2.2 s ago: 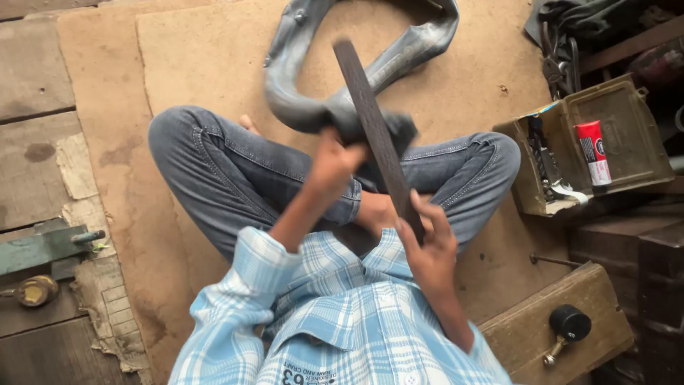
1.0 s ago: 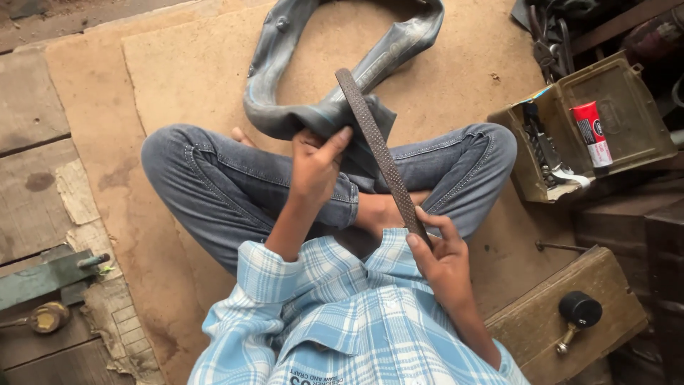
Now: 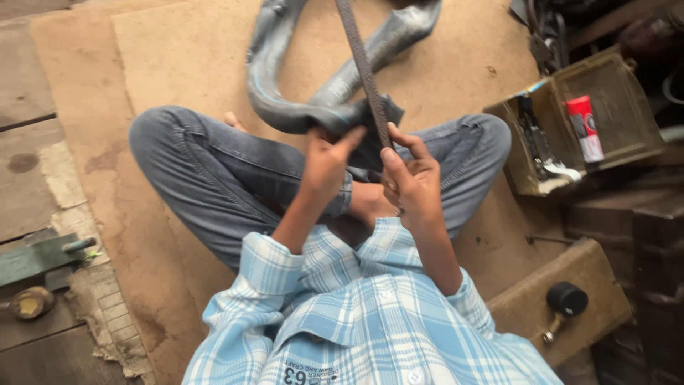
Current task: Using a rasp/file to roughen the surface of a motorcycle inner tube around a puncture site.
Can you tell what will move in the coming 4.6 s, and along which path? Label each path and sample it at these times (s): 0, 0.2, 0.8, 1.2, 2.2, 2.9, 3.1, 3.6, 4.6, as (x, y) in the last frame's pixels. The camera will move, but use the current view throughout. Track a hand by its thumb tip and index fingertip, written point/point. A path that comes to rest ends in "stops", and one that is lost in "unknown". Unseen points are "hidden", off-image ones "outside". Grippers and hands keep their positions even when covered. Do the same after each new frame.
long metal rasp file: (368, 80) (369, 115) (369, 98) (382, 81) (362, 114) (370, 140) (374, 115) (379, 140) (364, 118)
grey rubber inner tube: (370, 59) (363, 57) (352, 72) (356, 75) (365, 59) (365, 60) (370, 57) (365, 56) (364, 57)
left hand: (362, 134)/(363, 122) (349, 120)/(351, 109) (354, 127)/(355, 115) (372, 145)/(371, 130) (341, 119)/(342, 109) (331, 116)/(332, 107) (358, 134)/(352, 124) (338, 112)/(342, 107) (337, 115)/(340, 111)
right hand: (387, 158)/(389, 133) (402, 202)/(400, 186) (402, 181)/(388, 164) (392, 178)/(396, 158) (396, 197)/(401, 165) (404, 214)/(409, 185) (396, 194)/(402, 166) (414, 210)/(419, 180) (392, 191)/(398, 160)

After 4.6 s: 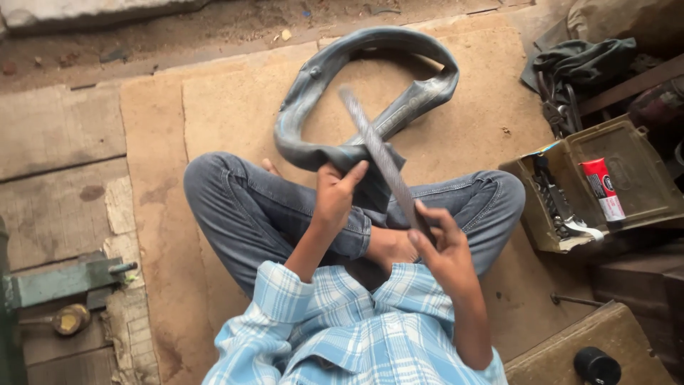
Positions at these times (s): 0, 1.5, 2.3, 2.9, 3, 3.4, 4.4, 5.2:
long metal rasp file: (389, 168) (397, 198) (406, 203) (401, 200) (406, 193) (386, 131) (395, 194) (397, 183)
grey rubber inner tube: (391, 118) (405, 111) (394, 120) (395, 117) (398, 119) (397, 123) (397, 117) (398, 115)
left hand: (365, 164)/(368, 161) (349, 144)/(352, 145) (360, 165)/(364, 161) (363, 160)/(367, 158) (372, 163)/(375, 161) (373, 167)/(376, 159) (350, 150)/(356, 147) (365, 168)/(354, 171)
right hand: (412, 236)/(418, 208) (423, 265)/(431, 239) (433, 266)/(437, 240) (427, 267)/(430, 244) (428, 257)/(434, 234) (416, 210)/(411, 185) (423, 266)/(427, 238) (419, 254)/(424, 229)

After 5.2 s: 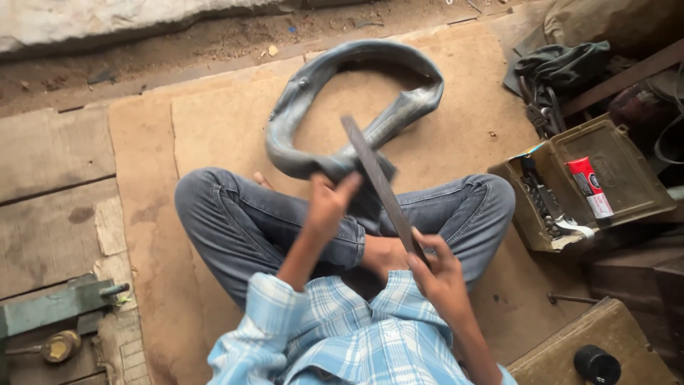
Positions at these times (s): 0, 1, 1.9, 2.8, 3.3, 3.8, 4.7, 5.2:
long metal rasp file: (386, 191) (371, 152) (398, 210) (393, 195) (387, 202) (372, 169) (390, 200) (381, 150)
left hand: (354, 178)/(343, 181) (362, 180)/(365, 173) (361, 172)/(363, 165) (365, 178)/(365, 184) (355, 170)/(357, 172) (362, 176)/(367, 175) (358, 170)/(362, 169) (378, 184)/(382, 182)
right hand: (410, 261)/(414, 236) (394, 226)/(396, 206) (421, 285)/(425, 257) (413, 272)/(419, 244) (416, 280)/(418, 250) (393, 253)/(392, 225) (425, 275)/(427, 244) (406, 235)/(408, 205)

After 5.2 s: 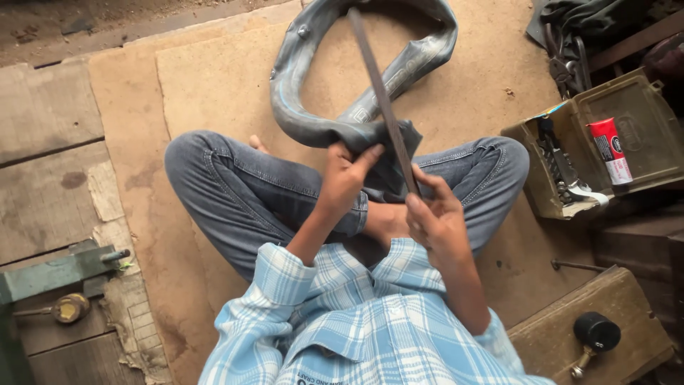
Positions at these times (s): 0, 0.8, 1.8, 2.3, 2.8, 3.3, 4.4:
long metal rasp file: (386, 107) (403, 142) (375, 126) (400, 155) (376, 103) (387, 107) (396, 174)
left hand: (381, 146)/(386, 142) (370, 131)/(374, 132) (391, 167)/(397, 163) (366, 126)/(362, 132) (378, 148)/(382, 146) (382, 153)/(379, 140) (356, 132)/(358, 126)
right hand: (410, 200)/(414, 168) (429, 225)/(435, 195) (404, 214)/(406, 181) (429, 248)/(434, 218) (405, 197)/(406, 167) (401, 192)/(407, 165) (424, 255)/(429, 224)

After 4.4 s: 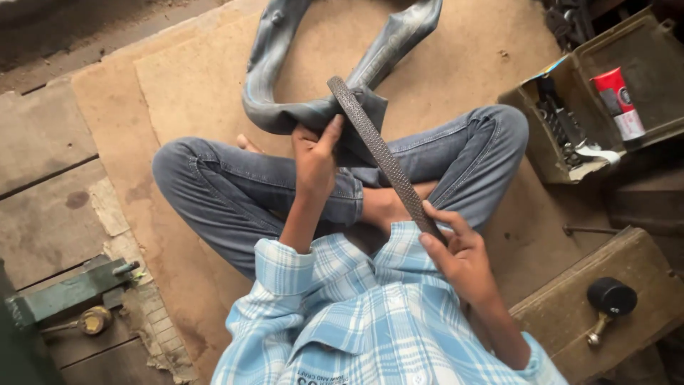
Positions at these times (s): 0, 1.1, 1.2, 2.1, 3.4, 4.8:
long metal rasp file: (386, 160) (363, 91) (373, 130) (384, 158) (397, 155) (385, 116)
left hand: (339, 122)/(341, 116) (351, 132)/(354, 122) (338, 112)/(345, 118) (335, 118)/(342, 112) (353, 110)/(357, 114) (375, 146)/(373, 133)
right hand: (424, 240)/(425, 208) (392, 188)/(397, 154) (405, 213)/(411, 179) (413, 228)/(417, 207) (425, 235)/(431, 206) (409, 195)/(416, 169)

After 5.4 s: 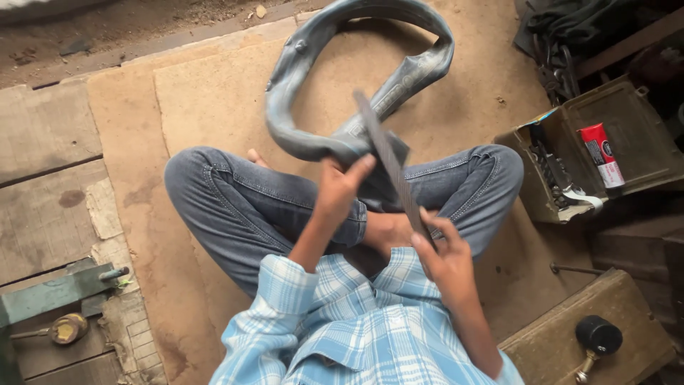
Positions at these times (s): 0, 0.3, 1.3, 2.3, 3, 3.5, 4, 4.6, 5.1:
long metal rasp file: (394, 170) (394, 117) (393, 183) (389, 133) (368, 134) (371, 116) (395, 184) (399, 215) (377, 153)
left hand: (369, 160)/(373, 153) (395, 176)/(395, 167) (356, 151)/(357, 140) (374, 163)/(376, 161) (360, 161)/(363, 152) (375, 178)/(379, 165) (365, 164)/(367, 154) (347, 150)/(352, 143) (358, 160)/(361, 163)
right hand: (415, 240)/(419, 218) (408, 193)/(416, 169) (415, 252)/(420, 230) (411, 212)/(418, 184) (404, 217)/(410, 192) (397, 198)/(403, 171) (412, 259)/(421, 230) (422, 274)/(428, 252) (397, 225)/(407, 197)

